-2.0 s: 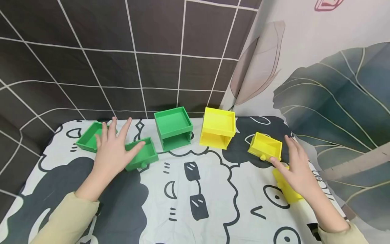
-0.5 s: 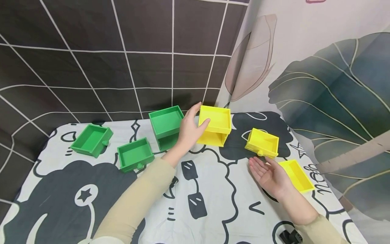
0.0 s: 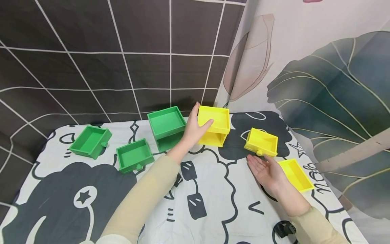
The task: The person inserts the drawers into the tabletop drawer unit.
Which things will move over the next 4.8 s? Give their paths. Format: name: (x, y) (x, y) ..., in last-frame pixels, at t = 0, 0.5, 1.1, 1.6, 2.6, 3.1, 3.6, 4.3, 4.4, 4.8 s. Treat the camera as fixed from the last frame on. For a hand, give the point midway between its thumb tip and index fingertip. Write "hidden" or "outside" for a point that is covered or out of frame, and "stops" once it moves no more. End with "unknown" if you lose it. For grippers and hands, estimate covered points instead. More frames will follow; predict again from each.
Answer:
yellow drawer with knob: (261, 142) (261, 142) (259, 140) (259, 139) (230, 151) (218, 150) (220, 148) (218, 144) (217, 143) (216, 139)
right hand: (263, 156) (265, 153) (263, 145) (267, 149) (239, 163) (227, 162) (227, 159) (223, 154) (222, 151) (221, 144)

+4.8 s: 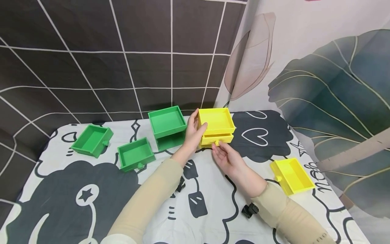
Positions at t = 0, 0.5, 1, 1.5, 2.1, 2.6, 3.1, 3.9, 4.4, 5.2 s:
yellow drawer with knob: (292, 176) (292, 176) (292, 176) (292, 176) (292, 176) (292, 176) (292, 176) (294, 174) (294, 174) (282, 164)
right hand: (221, 143) (221, 138) (223, 141) (238, 152) (258, 164) (269, 172) (276, 174) (286, 176) (288, 176) (282, 171)

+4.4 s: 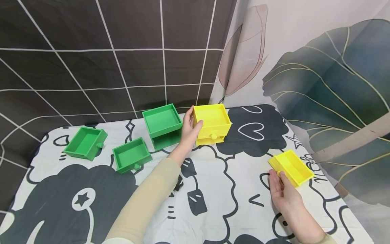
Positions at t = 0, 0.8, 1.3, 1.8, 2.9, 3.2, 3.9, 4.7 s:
yellow drawer with knob: (291, 168) (280, 159) (264, 153) (253, 153) (229, 154) (223, 153) (216, 150) (215, 148)
right hand: (285, 170) (279, 165) (266, 163) (257, 164) (234, 167) (227, 166) (220, 162) (218, 158)

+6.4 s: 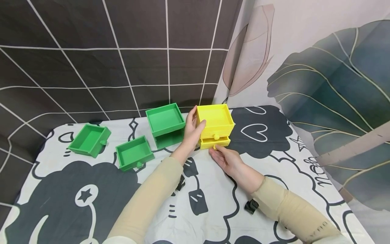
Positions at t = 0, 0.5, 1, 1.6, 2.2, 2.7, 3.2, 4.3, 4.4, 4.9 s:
left hand: (203, 112) (203, 113) (203, 112) (202, 127) (190, 144) (174, 154) (158, 163) (139, 167) (140, 166) (142, 164)
right hand: (217, 146) (216, 142) (218, 143) (223, 142) (218, 136) (207, 128) (193, 121) (179, 109) stops

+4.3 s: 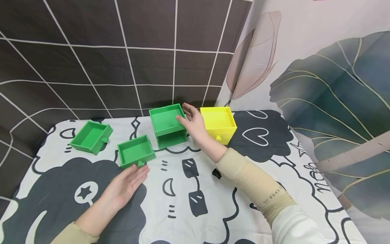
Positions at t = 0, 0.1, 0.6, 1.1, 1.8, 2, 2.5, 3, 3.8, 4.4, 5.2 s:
green drawer with knob: (136, 151) (136, 151) (136, 151) (135, 151) (133, 153) (134, 156) (140, 160) (154, 159) (168, 154) (169, 151) (168, 150)
left hand: (140, 166) (141, 165) (144, 164) (143, 162) (140, 164) (140, 167) (145, 173) (157, 173) (171, 168) (173, 165) (173, 164)

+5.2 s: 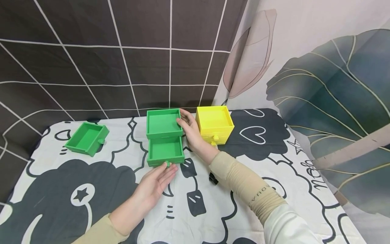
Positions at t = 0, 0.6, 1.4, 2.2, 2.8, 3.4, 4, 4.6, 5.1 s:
green drawer with knob: (166, 150) (167, 150) (166, 150) (166, 152) (167, 150) (165, 145) (165, 139) stops
left hand: (170, 164) (172, 163) (171, 163) (172, 165) (173, 162) (170, 154) (169, 141) (166, 145) (150, 152)

